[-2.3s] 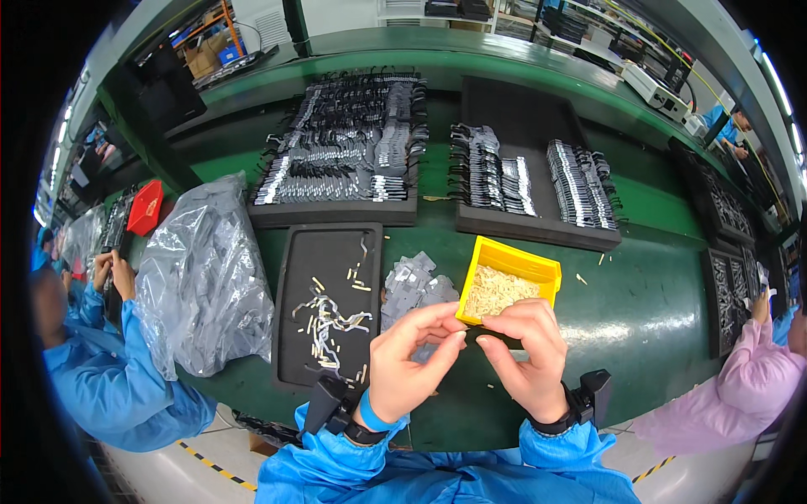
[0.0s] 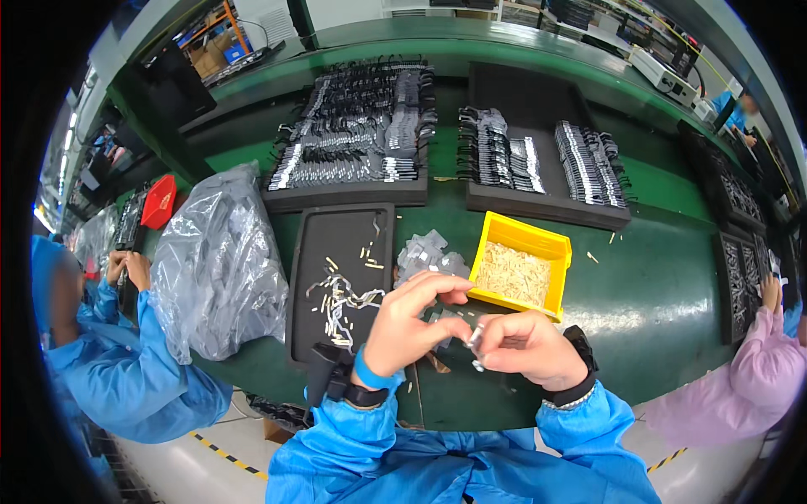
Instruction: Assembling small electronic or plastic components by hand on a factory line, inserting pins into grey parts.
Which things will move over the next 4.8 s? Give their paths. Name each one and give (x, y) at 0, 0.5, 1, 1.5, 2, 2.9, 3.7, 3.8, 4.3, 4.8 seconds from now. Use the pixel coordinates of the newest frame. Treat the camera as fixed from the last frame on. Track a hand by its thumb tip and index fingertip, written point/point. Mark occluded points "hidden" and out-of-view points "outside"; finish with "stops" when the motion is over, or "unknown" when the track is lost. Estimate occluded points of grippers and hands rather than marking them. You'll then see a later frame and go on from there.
dark flex cable with white connector ends: (474, 341) (519, 333) (514, 338) (535, 365) (455, 363) (446, 374) stops
small flat grey film piece: hidden hidden hidden (444, 324) (436, 380) (437, 389) stops
left hand: (463, 328)/(459, 292) (451, 338)/(447, 315) (463, 329)/(459, 306) (437, 332)/(435, 324) (428, 370)/(442, 362) (433, 385)/(434, 369) stops
right hand: (486, 358)/(484, 359) (520, 354)/(519, 352) (519, 357)/(516, 354) (532, 386)/(533, 380) (461, 375)/(455, 377) (450, 387)/(450, 392) stops

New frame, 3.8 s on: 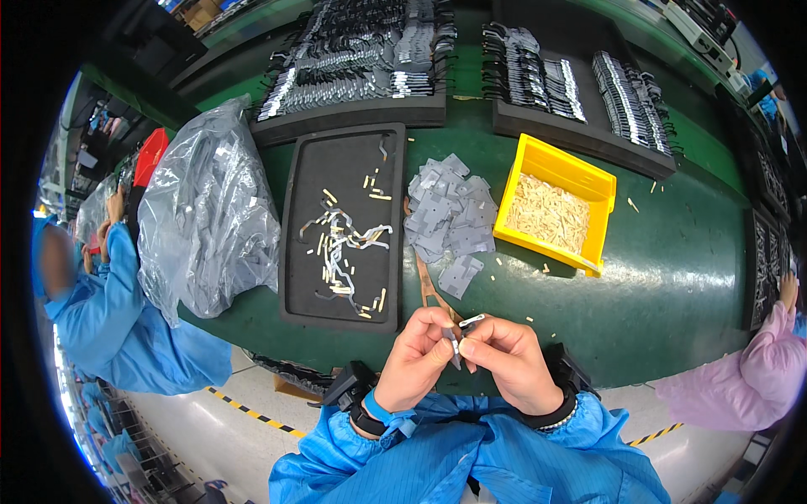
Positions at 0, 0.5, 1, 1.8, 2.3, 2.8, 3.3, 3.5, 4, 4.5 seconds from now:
dark flex cable with white connector ends: (463, 331) (464, 332) (463, 332) (463, 333) (459, 326) (462, 345) (464, 359) (454, 361) (455, 370) (457, 369)
small flat grey film piece: (453, 348) (454, 347) (454, 349) (453, 341) (447, 340) (446, 360) (456, 359) (462, 357) stops
left hand: (448, 343)/(449, 322) (449, 343)/(450, 322) (450, 343)/(449, 323) (453, 345)/(450, 326) (440, 325)/(450, 309) (449, 332)/(467, 329) (454, 354)/(479, 336) (463, 365)/(466, 332) (448, 360)/(454, 346) (449, 363)/(466, 351)
right hand: (466, 348)/(465, 354) (468, 349)/(465, 352) (464, 351)/(465, 354) (460, 351)/(471, 356) (467, 348)/(461, 340) (501, 341)/(505, 327) (488, 348)/(491, 340) (486, 346)/(492, 337) (480, 354)/(478, 347) (479, 349)/(479, 344)

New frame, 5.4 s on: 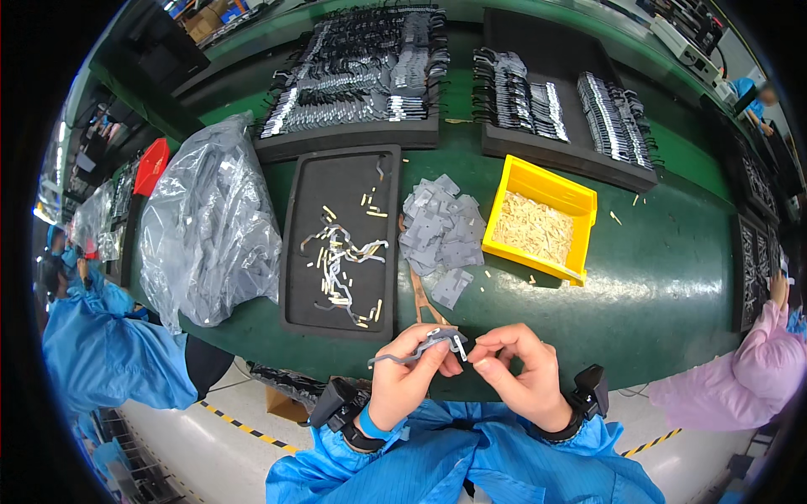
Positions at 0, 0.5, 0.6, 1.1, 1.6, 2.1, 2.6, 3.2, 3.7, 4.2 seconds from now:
left hand: (445, 348)/(454, 334) (444, 349)/(442, 327) (443, 346)/(440, 322) (442, 332)/(444, 317) (448, 330)/(449, 322) (445, 334)/(448, 322) (439, 335)/(440, 322) (432, 340)/(431, 322) (426, 347)/(426, 336) (418, 364)/(415, 364)
right hand: (480, 358)/(485, 343) (455, 362)/(468, 345) (456, 356)/(468, 341) (468, 337)/(470, 328) (589, 359)/(607, 356) unknown

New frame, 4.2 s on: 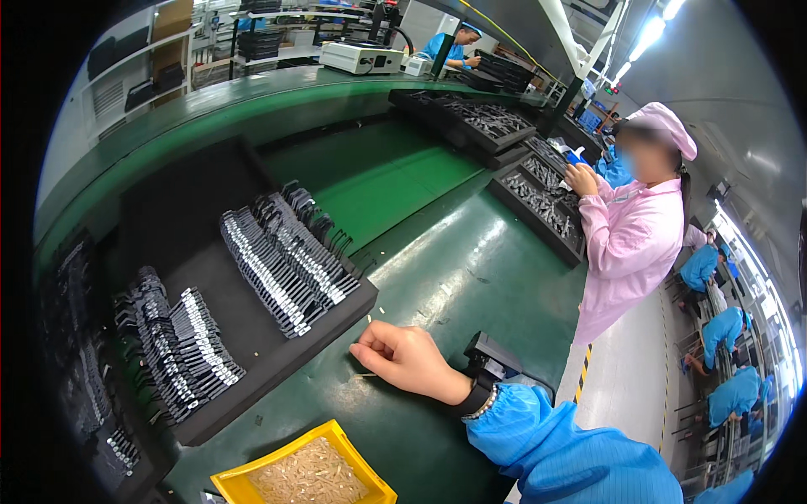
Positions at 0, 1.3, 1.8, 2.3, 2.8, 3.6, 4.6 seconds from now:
right hand: (356, 350)/(370, 352) (341, 335)/(355, 338) (358, 307)/(371, 315) (368, 263)/(367, 273) (352, 309)/(352, 308) (330, 320)/(339, 328) (359, 340)/(360, 341)

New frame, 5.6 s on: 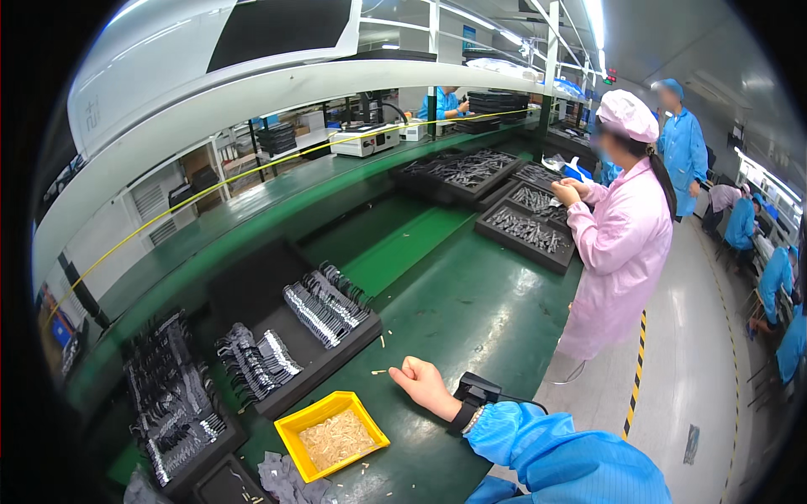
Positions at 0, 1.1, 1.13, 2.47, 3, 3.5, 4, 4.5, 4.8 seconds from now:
right hand: (391, 370)/(414, 378) (396, 407)/(410, 427) (398, 427)/(411, 443) outside outside outside outside stops

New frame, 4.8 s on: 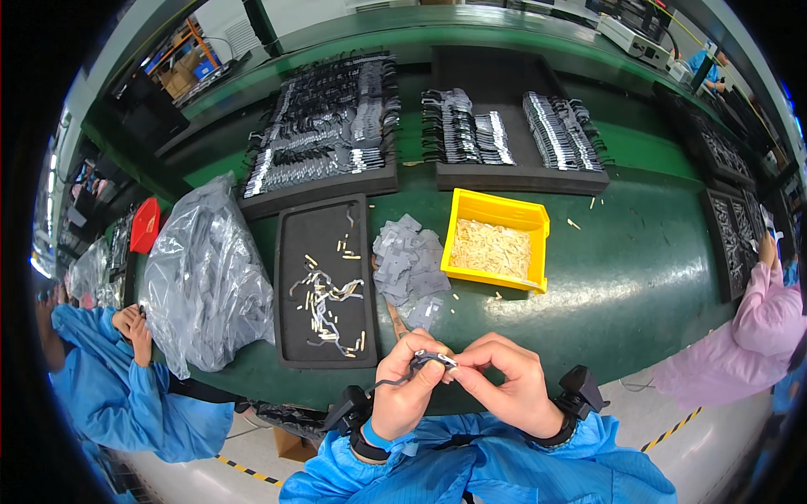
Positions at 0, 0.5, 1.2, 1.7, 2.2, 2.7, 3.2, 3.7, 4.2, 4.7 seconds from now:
dark flex cable with white connector ends: (429, 358) (428, 349) (442, 349) (441, 346) (533, 317) (525, 103) (488, 114) hidden hidden hidden
small flat grey film piece: (434, 358) (434, 348) (450, 351) (488, 336) (526, 319) (530, 100) hidden hidden hidden hidden
left hand: (440, 365)/(442, 353) (444, 356)/(441, 336) (448, 354)/(449, 341) (438, 346)/(443, 346) (454, 375)/(455, 347) (451, 368)/(452, 361) (448, 367)/(449, 360) (441, 366)/(442, 361) (443, 368)/(445, 362) (348, 374)/(353, 370)
right hand: (457, 373)/(458, 362) (459, 359)/(455, 346) (461, 352)/(463, 346) (462, 357)/(461, 350) (550, 323)/(553, 317) (531, 116)/(536, 114) (498, 117)/(497, 111) (490, 123)/(481, 111) (504, 122)/(496, 111) (538, 298)/(543, 296)

